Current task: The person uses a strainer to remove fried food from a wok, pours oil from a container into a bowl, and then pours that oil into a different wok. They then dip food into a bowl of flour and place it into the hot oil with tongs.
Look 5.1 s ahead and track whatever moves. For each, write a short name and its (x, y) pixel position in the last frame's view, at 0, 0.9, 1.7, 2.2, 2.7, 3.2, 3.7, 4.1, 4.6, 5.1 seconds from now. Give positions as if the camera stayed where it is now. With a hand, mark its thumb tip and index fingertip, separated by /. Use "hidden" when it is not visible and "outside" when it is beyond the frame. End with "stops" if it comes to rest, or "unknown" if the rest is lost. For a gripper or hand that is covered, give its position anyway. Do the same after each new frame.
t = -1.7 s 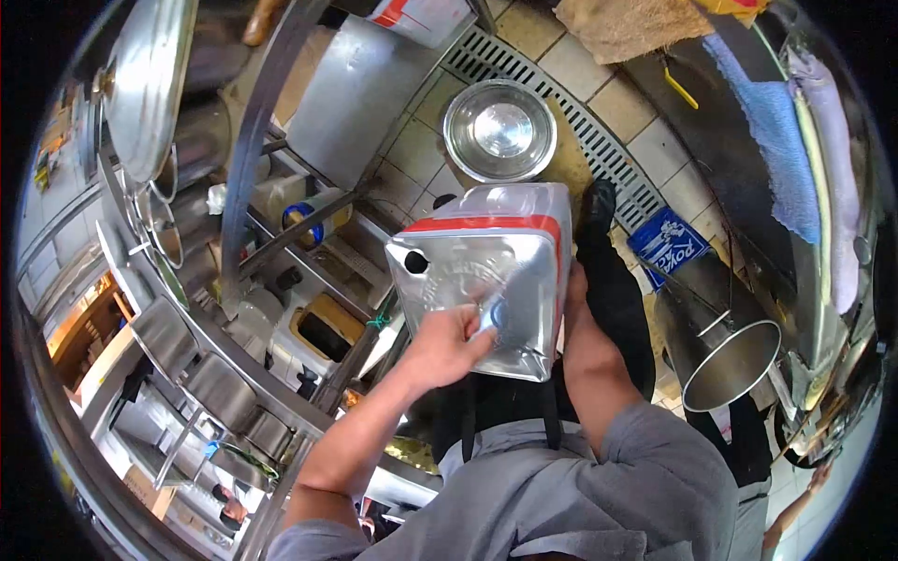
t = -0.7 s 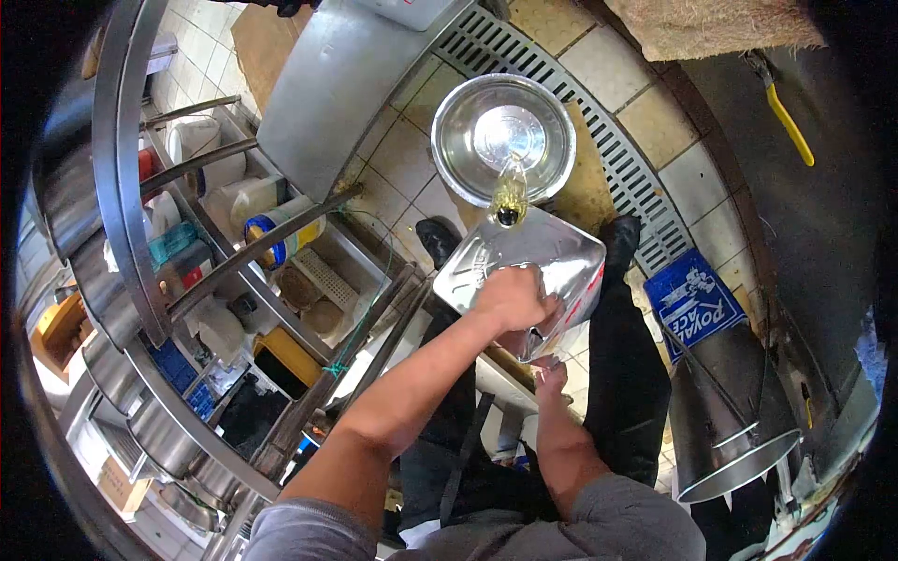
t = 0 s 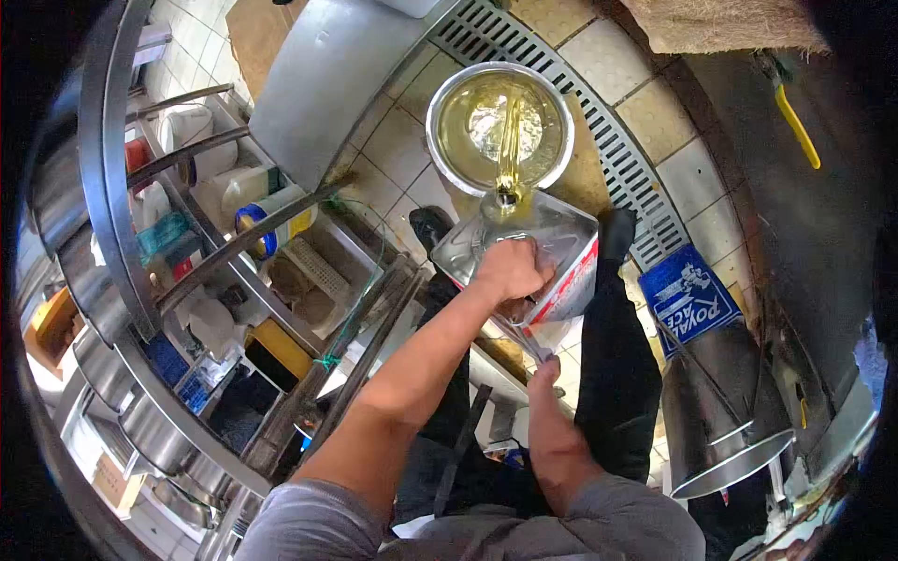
square metal oil tin with red and white label: (522, 269) (525, 286) (530, 287) (528, 289) (521, 294) (519, 295) (517, 297) (516, 298) (518, 301) (520, 306)
left hand: (551, 263)/(525, 259) (564, 239)/(531, 231) (559, 233)/(535, 226) (557, 232)/(528, 228) (544, 244)/(518, 238) (544, 242)/(517, 237) (543, 241)/(515, 235) (540, 243)/(511, 240) (541, 250)/(515, 244) (543, 257)/(516, 254)
right hand: (552, 350)/(546, 347) (551, 374)/(545, 376) (545, 379)/(540, 377) (547, 384)/(547, 387) (543, 387)/(539, 386) (536, 393)/(532, 388) (532, 395)/(528, 389) stops

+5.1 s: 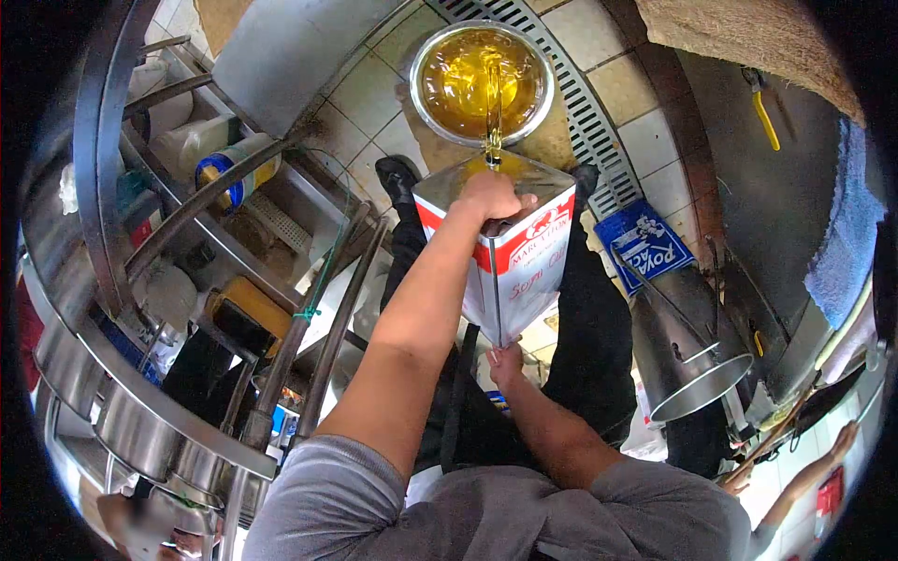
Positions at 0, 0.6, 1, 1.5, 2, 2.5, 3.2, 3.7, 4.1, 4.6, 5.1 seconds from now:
square metal oil tin with red and white label: (501, 244) (498, 243) (499, 242) (499, 240) (495, 225) (495, 255) (331, 161) (302, 105) (311, 95) (273, 96) (251, 99)
left hand: (535, 196)/(505, 194) (529, 195)/(500, 193) (528, 196)/(497, 197) (528, 199)/(499, 202) (532, 217)/(503, 213) (529, 286)/(505, 282) (278, 215)/(284, 208) (217, 123)/(220, 114) (242, 116)/(244, 111) (224, 106)/(223, 108) (271, 279)/(256, 248)
right hand: (511, 334)/(503, 332) (511, 332)/(502, 330) (515, 330)/(507, 330) (515, 328)/(508, 326) (514, 309)/(508, 309) (510, 267)/(503, 266) (550, 250)/(532, 266) (279, 140)/(290, 141) (250, 128)/(252, 124) (184, 169)/(191, 144) (640, 325)/(626, 331)

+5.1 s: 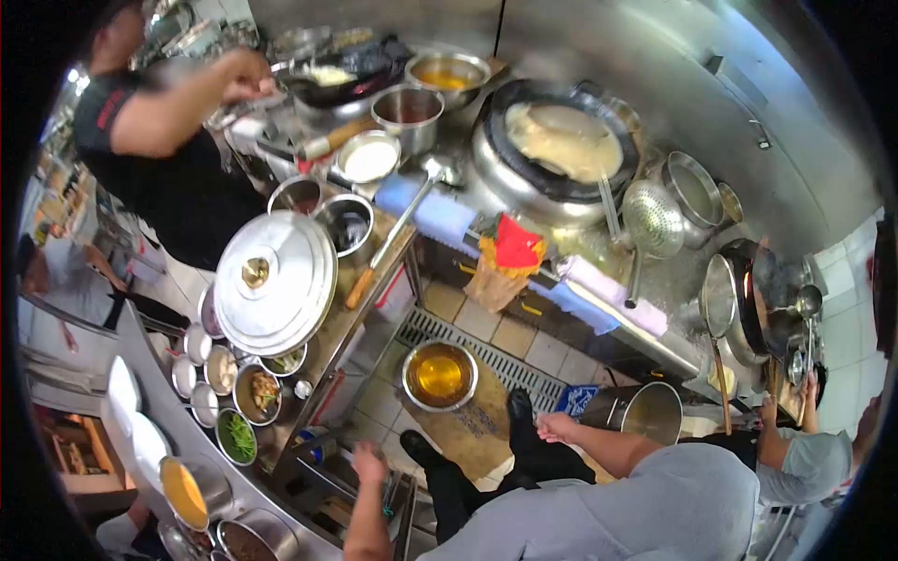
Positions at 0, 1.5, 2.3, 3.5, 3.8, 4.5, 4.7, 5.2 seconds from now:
large stainless steel bowl: (439, 376) (439, 376) (439, 376) (454, 390) (463, 391) (497, 100) (504, 24) outside
left hand: (379, 450)/(370, 439) (392, 466)/(395, 466) (405, 388)/(404, 391) (390, 396)/(397, 397) (359, 389)/(373, 398) (369, 51)/(378, 64) outside outside
right hand: (536, 413)/(535, 421) (545, 414)/(546, 413) (481, 366)/(483, 366) (511, 356)/(506, 359) (550, 337)/(539, 348) (596, 91)/(587, 98) (589, 26)/(582, 31) outside

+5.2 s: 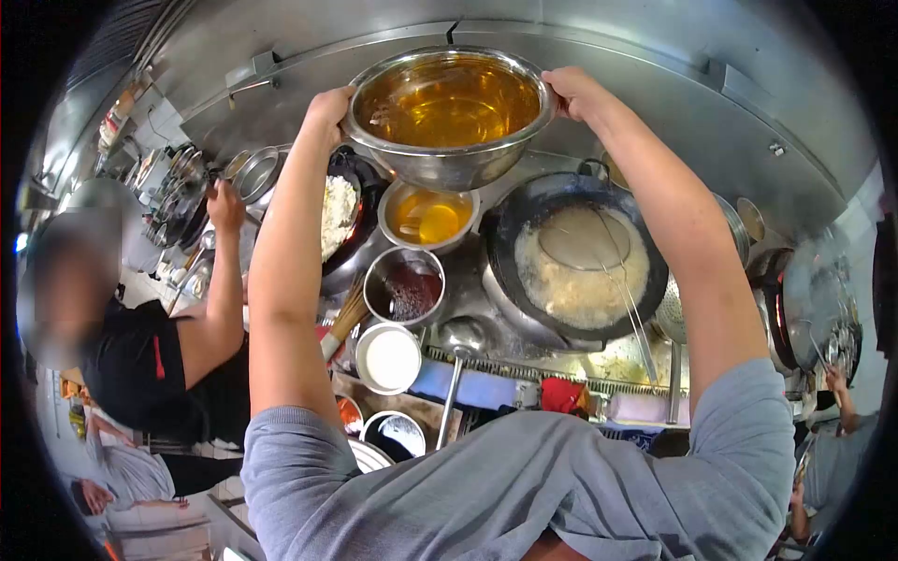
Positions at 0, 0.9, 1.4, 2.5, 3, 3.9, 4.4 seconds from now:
large stainless steel bowl: (449, 112) (452, 110) (450, 128) (464, 149) stops
left hand: (356, 82)/(364, 90) (406, 99)/(406, 105) (411, 116)/(405, 122) (577, 345)/(563, 346) (531, 490)/(525, 489) (353, 472)/(369, 470) (349, 469)/(367, 464)
right hand: (542, 68)/(537, 79) (507, 101)/(504, 102) (499, 129)/(499, 131) (625, 286)/(598, 282) (561, 441)/(563, 437) (580, 441)/(582, 428) (567, 448)/(578, 440)

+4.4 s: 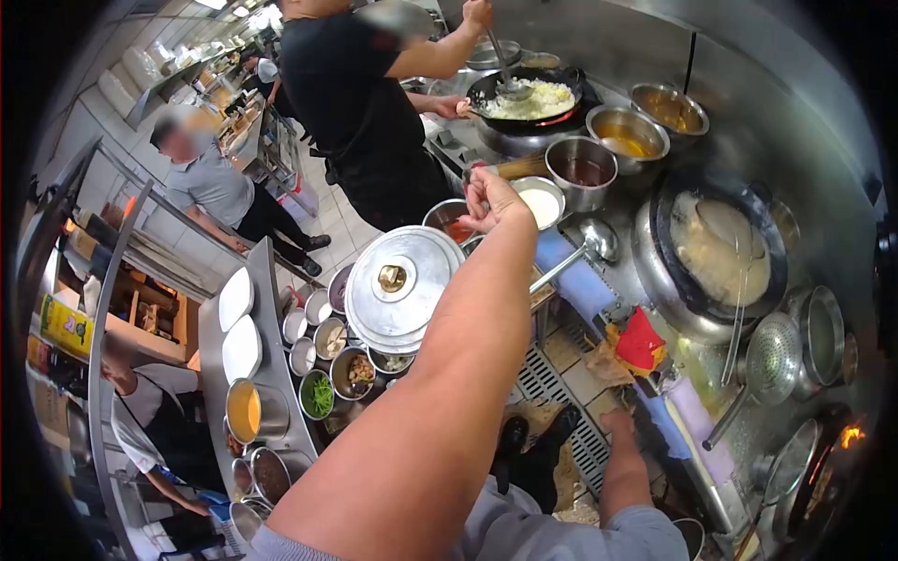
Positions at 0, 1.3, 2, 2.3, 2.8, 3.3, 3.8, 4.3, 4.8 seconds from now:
large metal lid with brass knob: (404, 288) (374, 307) (480, 413) (478, 371) (463, 367) stops
brown cloth: (609, 365) (593, 409) (614, 410) (613, 412) (604, 391) (605, 368) stops
left hand: (455, 215)/(478, 214) (331, 276)/(329, 266) (480, 408)/(479, 401) (461, 355)/(456, 352) (507, 459)/(508, 449) (423, 470)/(429, 479) (417, 498)/(404, 487) (400, 499)/(399, 496) (421, 486)/(419, 480)
right hand: (603, 410)/(614, 415) (584, 437)/(586, 432) (607, 452)/(602, 455) (604, 454)/(601, 453) (589, 464)/(589, 470) (592, 508)/(595, 510) (562, 472)/(564, 467) (605, 373)/(595, 383) (627, 359)/(603, 370)

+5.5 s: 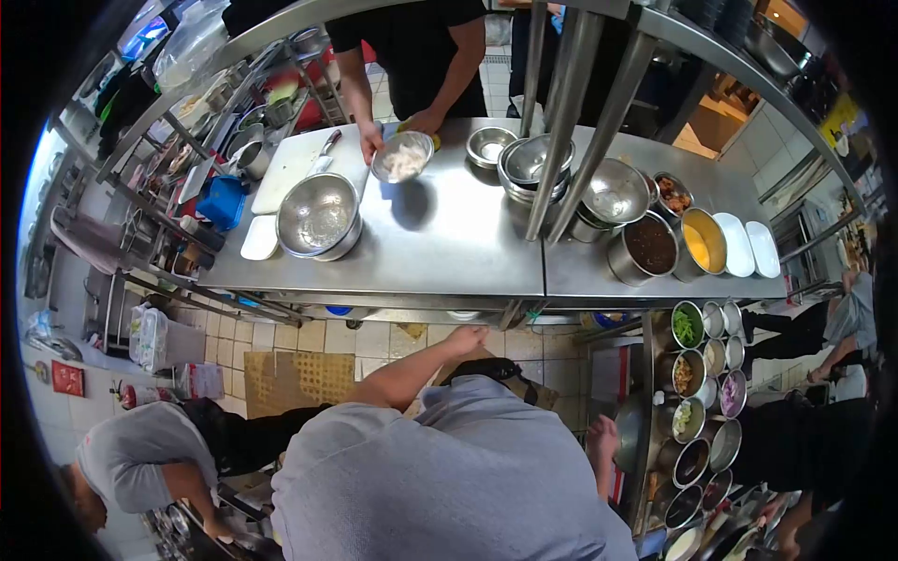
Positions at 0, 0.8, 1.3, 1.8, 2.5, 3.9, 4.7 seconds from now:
left hand: (488, 328)/(482, 340) (572, 377)/(565, 372) (592, 448)/(587, 442) (600, 422)/(591, 403) (608, 444)/(599, 433) (607, 421)/(601, 416) (603, 414)/(599, 406)
right hand: (604, 416)/(600, 415) (616, 458)/(606, 457) (471, 472)/(464, 466) outside outside outside outside

